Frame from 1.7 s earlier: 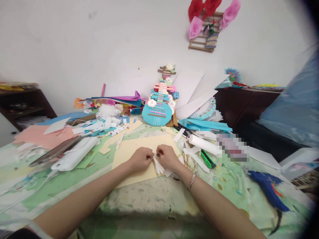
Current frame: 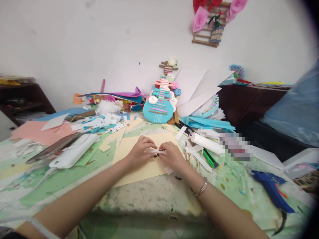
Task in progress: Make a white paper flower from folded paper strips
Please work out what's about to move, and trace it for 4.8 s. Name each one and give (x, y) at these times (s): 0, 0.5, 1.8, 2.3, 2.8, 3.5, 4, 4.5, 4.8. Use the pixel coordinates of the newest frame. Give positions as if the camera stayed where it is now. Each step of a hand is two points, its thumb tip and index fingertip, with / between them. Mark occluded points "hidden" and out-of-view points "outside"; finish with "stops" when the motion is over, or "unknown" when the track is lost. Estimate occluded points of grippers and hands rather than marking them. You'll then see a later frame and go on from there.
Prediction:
white folded paper strip bundle: (156, 151) (158, 152) (158, 152) (157, 150) (157, 149) (155, 145) (149, 143) (143, 142) (142, 142)
left hand: (156, 153)/(157, 149) (155, 151)/(156, 151) (151, 150)/(154, 153) (154, 150)/(154, 150) (154, 149)/(154, 150) (154, 147)/(155, 144) (149, 142)/(149, 137) (145, 137)/(145, 138) (145, 138)/(146, 138)
right hand: (160, 154)/(159, 153) (158, 153)/(157, 153) (159, 153)/(157, 153) (160, 151)/(156, 149) (162, 150)/(158, 148) (162, 148)/(159, 147) (193, 136)/(191, 137) (186, 157)/(191, 155) (186, 155)/(185, 149)

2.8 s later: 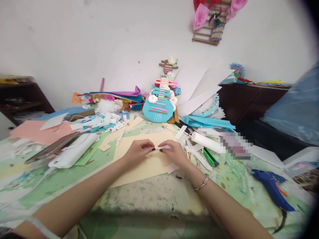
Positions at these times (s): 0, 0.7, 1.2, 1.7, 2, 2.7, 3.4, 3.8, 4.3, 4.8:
white folded paper strip bundle: (157, 149) (155, 144) (149, 142) (143, 141) (143, 141) (141, 141) (142, 143) stops
gold-handled scissors: (189, 155) (189, 155) (189, 155) (187, 157) (183, 153) (168, 139) (160, 148) stops
left hand: (154, 148)/(155, 149) (154, 146)/(155, 143) (149, 142)/(149, 136) (146, 136)/(145, 137) (146, 137)/(146, 137) (144, 136)/(145, 140) (145, 135)/(151, 139) (145, 136)/(148, 125) (146, 138)/(150, 128) (147, 141)/(151, 128)
right hand: (162, 149)/(159, 147) (162, 148)/(159, 147) (193, 135)/(191, 137) (186, 156)/(191, 155) (187, 155)/(185, 149) (164, 147)/(168, 141) (159, 157)/(160, 147) (159, 156)/(161, 148) (159, 155)/(163, 149) (159, 156)/(162, 151)

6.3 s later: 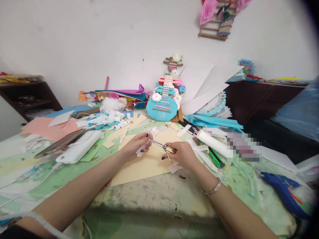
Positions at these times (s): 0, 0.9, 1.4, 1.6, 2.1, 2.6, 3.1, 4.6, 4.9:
white folded paper strip bundle: (147, 142) (148, 143) (148, 142) (148, 142) (147, 140) (148, 141) (149, 141) (149, 143) (155, 150)
gold-handled scissors: (164, 147) (164, 148) (165, 146) (165, 146) (165, 146) (164, 147) (164, 147) (175, 138) (179, 143)
left hand: (151, 136)/(151, 140) (153, 139)/(151, 143) (151, 135)/(152, 137) (148, 134)/(154, 128) (148, 144)/(150, 128) (148, 145)/(152, 131) (150, 146)/(153, 131) (154, 137)/(158, 142) (159, 154)/(161, 151)
right hand: (162, 153)/(169, 153) (161, 154)/(171, 155) (163, 152)/(171, 153) (162, 154)/(171, 154) (163, 153)/(170, 150) (163, 154)/(167, 147) (163, 153)/(166, 145) (174, 142)/(171, 135) (165, 147)/(163, 143)

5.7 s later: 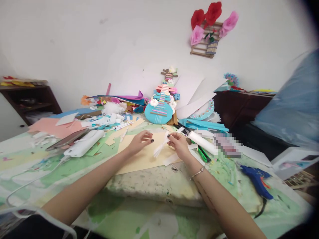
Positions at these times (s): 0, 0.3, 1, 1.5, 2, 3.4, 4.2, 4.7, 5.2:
white folded paper strip bundle: (163, 144) (157, 150) (156, 145) (155, 143) (155, 146) stops
left hand: (153, 140)/(152, 137) (159, 153)/(156, 149) (154, 150)/(154, 148) (153, 144)/(154, 146) (153, 145)/(153, 148) (153, 148)/(154, 148) (153, 148)/(153, 148) (154, 149)/(155, 149) (155, 148)/(157, 148)
right hand: (168, 136)/(170, 136) (161, 142)/(163, 139) (157, 149)/(158, 148) (156, 148)/(156, 145) (156, 148)/(155, 148) (157, 150)/(157, 152) (159, 149)/(157, 147) stops

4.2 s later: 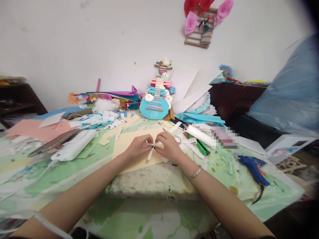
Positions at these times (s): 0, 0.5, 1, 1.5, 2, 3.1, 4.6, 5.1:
left hand: (151, 146)/(151, 145) (152, 146)/(153, 146) (153, 145)/(155, 145) (153, 144)/(153, 148) (152, 144)/(153, 148) (152, 147)/(155, 146) (153, 145)/(153, 145) (153, 145)/(157, 142)

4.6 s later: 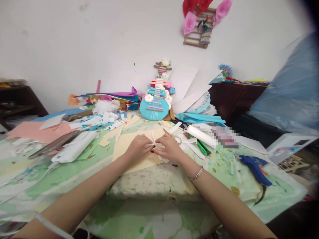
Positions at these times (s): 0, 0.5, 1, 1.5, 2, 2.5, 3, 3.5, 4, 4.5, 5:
white folded paper strip bundle: (154, 144) (155, 144) (155, 147) (156, 149) (156, 152) (155, 151) (154, 154) (153, 154) (153, 153) (153, 154) (153, 151)
left hand: (154, 145)/(153, 146) (153, 146)/(158, 143) (154, 146)/(152, 148) (155, 149)/(154, 152) (156, 151)/(156, 138) (151, 148)/(151, 149) (153, 149)/(151, 149) (153, 155)/(152, 152) (155, 152)/(152, 154) (155, 154)/(151, 158) (154, 149)/(150, 150)
right hand: (153, 150)/(155, 145) (157, 147)/(157, 149) (156, 149)/(156, 148) (159, 151)/(158, 150) (157, 150)/(157, 148) (160, 150)/(156, 149) (157, 153)/(155, 151) (156, 153)/(155, 154) (154, 152)/(155, 154) (155, 155)/(153, 156) (157, 150)/(157, 151)

